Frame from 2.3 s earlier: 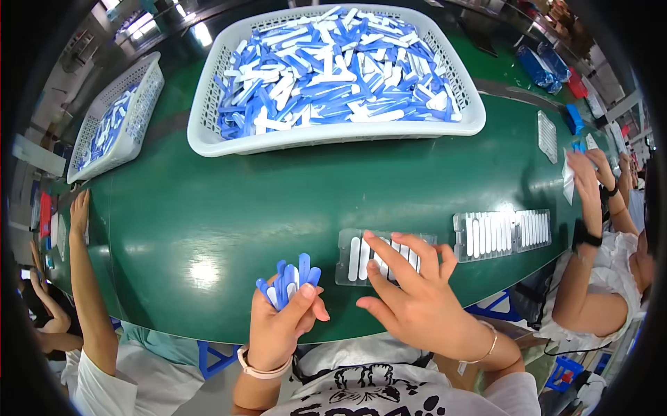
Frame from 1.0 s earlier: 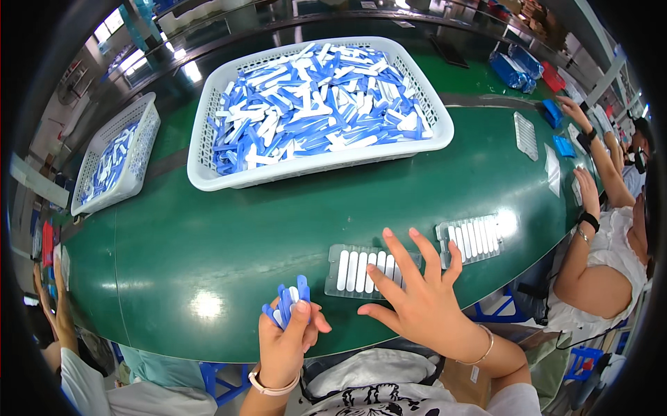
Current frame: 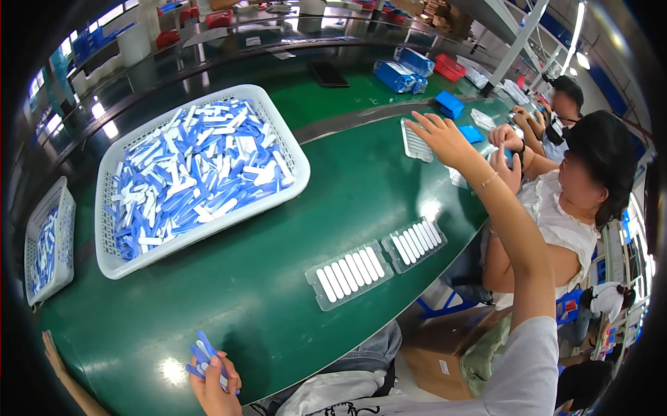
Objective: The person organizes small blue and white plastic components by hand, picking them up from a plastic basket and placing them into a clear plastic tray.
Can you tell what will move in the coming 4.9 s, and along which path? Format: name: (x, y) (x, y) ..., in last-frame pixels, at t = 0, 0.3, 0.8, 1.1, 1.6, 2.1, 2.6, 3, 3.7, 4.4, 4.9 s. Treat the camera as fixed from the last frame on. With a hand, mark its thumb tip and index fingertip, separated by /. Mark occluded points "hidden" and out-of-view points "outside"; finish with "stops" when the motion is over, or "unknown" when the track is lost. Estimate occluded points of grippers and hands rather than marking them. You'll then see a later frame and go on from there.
bunch of blue and white plastic pieces: (206, 360) (207, 362) (174, 363) (190, 372) (267, 358) (254, 341) (272, 351) (257, 347) (274, 377) (281, 369) (283, 370)
clear plastic slotted tray: (417, 140) (423, 147) (266, 325) (272, 327) (281, 313) stops
blue and white plastic piece: hidden hidden hidden hidden (291, 345) (320, 307) (310, 301) (307, 301) hidden hidden hidden
blue and white plastic piece: hidden hidden hidden hidden hidden hidden (290, 330) (301, 296) (304, 298) (307, 300) (296, 304)
blue and white plastic piece: hidden hidden hidden hidden hidden hidden hidden (263, 324) (286, 347) (293, 341) (289, 341)
left hand: (215, 356)/(221, 351) (211, 357)/(218, 353) (165, 357)/(181, 351) (197, 365)/(202, 362) (287, 354)/(278, 369) (267, 338)/(282, 331) (287, 345)/(290, 347) (271, 340)/(277, 325) (273, 358)/(270, 335) (278, 363)/(276, 327) (278, 354)/(281, 331)
right hand: (434, 142)/(412, 126) (435, 150)/(415, 134) (305, 343)/(268, 278) (299, 349)/(269, 309) (299, 344)/(279, 331) (330, 297)/(330, 289) (311, 295)/(307, 280) (326, 301)/(317, 292) unknown

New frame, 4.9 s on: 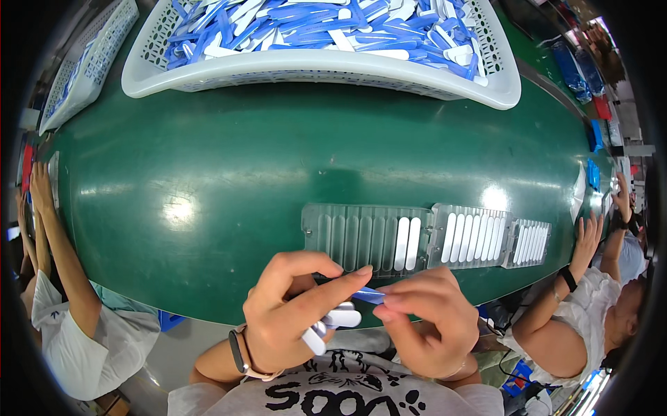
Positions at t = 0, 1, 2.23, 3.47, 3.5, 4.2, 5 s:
bunch of blue and white plastic pieces: (329, 322) (298, 260) (304, 272) (298, 285) (293, 282) (293, 274) (280, 268)
blue and white plastic piece: (368, 295) (415, 251) (389, 234) hidden hidden hidden hidden
blue and white plastic piece: hidden hidden hidden (340, 275) (339, 269) (369, 234) hidden
left hand: (329, 292)/(360, 272) (319, 277)/(340, 233) (332, 275)/(347, 274) (334, 283)/(347, 286) (331, 282)/(346, 285) (328, 277)/(343, 281) (314, 272)/(312, 277)
right hand: (375, 314)/(384, 300) (450, 243)/(456, 244) (385, 273)/(389, 268) (358, 264)/(354, 246) (354, 257)/(353, 243) (378, 283)/(376, 266) (371, 261)/(365, 194)

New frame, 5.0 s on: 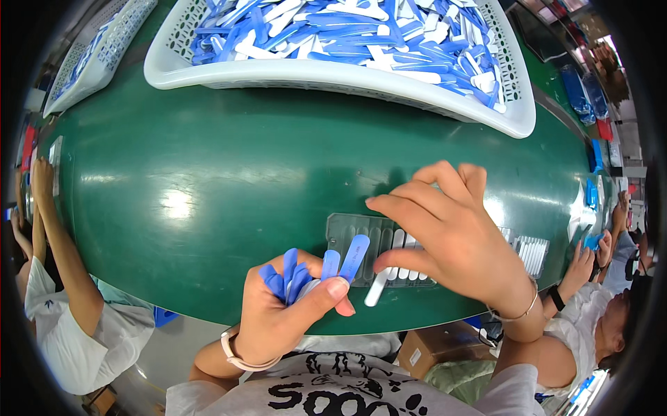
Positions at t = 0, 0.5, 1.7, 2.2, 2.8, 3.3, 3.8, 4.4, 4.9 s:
bunch of blue and white plastic pieces: (304, 276) (311, 279) (327, 286) (313, 267) (284, 268) (287, 268) (293, 263) (282, 264) (312, 277)
blue and white plastic piece: (353, 258) (364, 261) (372, 267) (370, 265) (373, 249) hidden hidden hidden hidden
left hand: (338, 281)/(334, 285) (348, 286)/(341, 295) (363, 287)/(365, 282) (342, 284)/(357, 246) (294, 277)/(319, 223) (320, 279)/(322, 236) (304, 265)/(315, 218) (299, 267)/(279, 214) (330, 281)/(309, 229)
right hand: (388, 271)/(389, 207) (395, 246)/(394, 200) (401, 286)/(398, 272) (395, 267)/(400, 253) (376, 289)/(369, 268) (372, 296)/(370, 291) (371, 306)/(384, 277) (367, 308)/(381, 267) (371, 273)/(377, 243)

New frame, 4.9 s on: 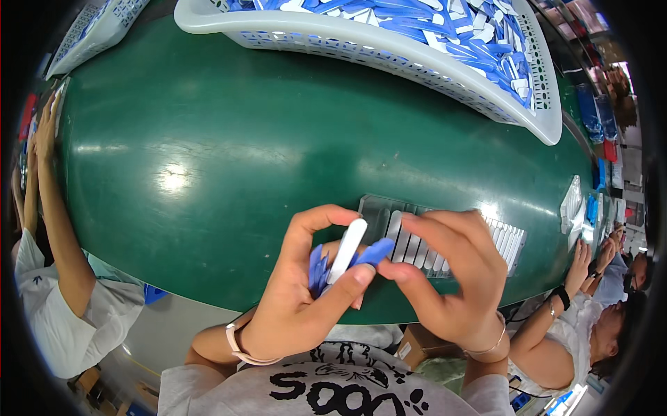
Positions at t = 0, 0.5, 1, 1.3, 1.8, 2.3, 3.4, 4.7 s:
bunch of blue and white plastic pieces: (339, 261) (320, 261) (281, 240) (302, 240) (300, 261) (328, 267) (230, 279) (353, 290)
clear plastic slotted tray: (409, 237) (409, 237) (409, 237) (409, 237) (410, 242) (414, 239) hidden (437, 412)
clear plastic slotted tray: (571, 204) (571, 204) (571, 204) (571, 204) (571, 204) (571, 204) (392, 235) (386, 239)
blue and white plastic piece: (375, 253) (383, 248) (403, 232) (382, 226) (370, 235) (370, 235) hidden hidden
left hand: (359, 266)/(338, 209) (349, 270)/(358, 236) (308, 269)/(309, 200) (328, 251)/(322, 201) (339, 270)/(331, 253) (342, 281)/(360, 235) (261, 282)/(245, 269) (392, 299)/(388, 298)
right hand: (399, 260)/(412, 228) (407, 236)/(397, 222) (427, 216)/(435, 209) (389, 217)/(402, 191) (470, 245)/(487, 201) (482, 279)/(502, 222) (401, 277)/(402, 200) (413, 299)/(422, 285)

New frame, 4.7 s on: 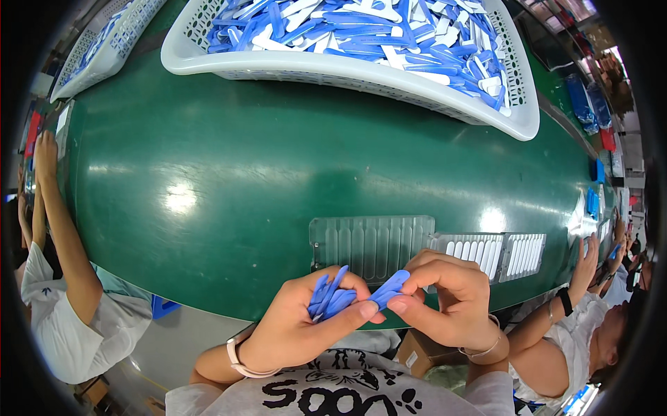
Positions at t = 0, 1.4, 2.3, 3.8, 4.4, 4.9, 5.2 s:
bunch of blue and white plastic pieces: (333, 296) (330, 301) (315, 294) (325, 295) (319, 293) (335, 305) (327, 318)
blue and white plastic piece: (390, 289) (417, 243) (417, 243) hidden hidden hidden hidden
blue and white plastic piece: hidden (389, 311) (406, 248) (385, 249) hidden hidden hidden
left hand: (371, 305)/(368, 304) (368, 319)/(363, 313) (359, 304)/(357, 255) (363, 313)/(375, 307) (338, 298)/(357, 277) (347, 304)/(367, 305) (346, 322)/(368, 322)
right hand: (392, 304)/(399, 291) (414, 295)/(397, 279) (414, 290)/(409, 277) (388, 314)/(387, 301) (392, 242)/(400, 212) (408, 257)/(409, 215) (370, 304)/(354, 299)

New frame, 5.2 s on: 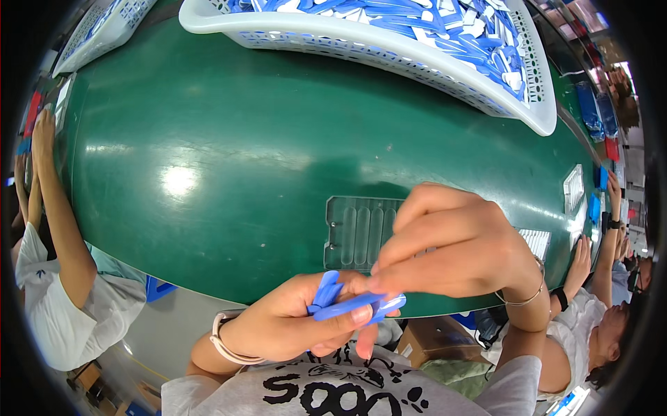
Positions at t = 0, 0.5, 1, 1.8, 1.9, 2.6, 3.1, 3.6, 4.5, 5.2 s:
bunch of blue and white plastic pieces: (344, 302) (321, 271) (312, 281) (302, 277) (305, 282) (301, 280) (285, 283) (344, 304) (332, 290) (287, 271)
blue and white plastic piece: hidden hidden hidden hidden hidden (332, 268) (362, 246) (355, 231) stops
left hand: (366, 306)/(386, 306) (342, 284)/(354, 257) (344, 293)/(361, 262) (332, 280)/(345, 260) (339, 288)/(351, 270) (326, 287)/(345, 261) (326, 283)/(329, 286) (316, 292)/(357, 247) (302, 279)/(355, 238) (303, 272)/(305, 220)
right hand: (392, 286)/(379, 280) (406, 231)/(419, 213) (380, 254)/(383, 235) (382, 277)/(369, 256) (383, 281)/(373, 251) (373, 233)/(382, 209) (379, 243)/(381, 230) (385, 225)/(388, 191) (388, 229)/(390, 195) (416, 228)/(415, 198)

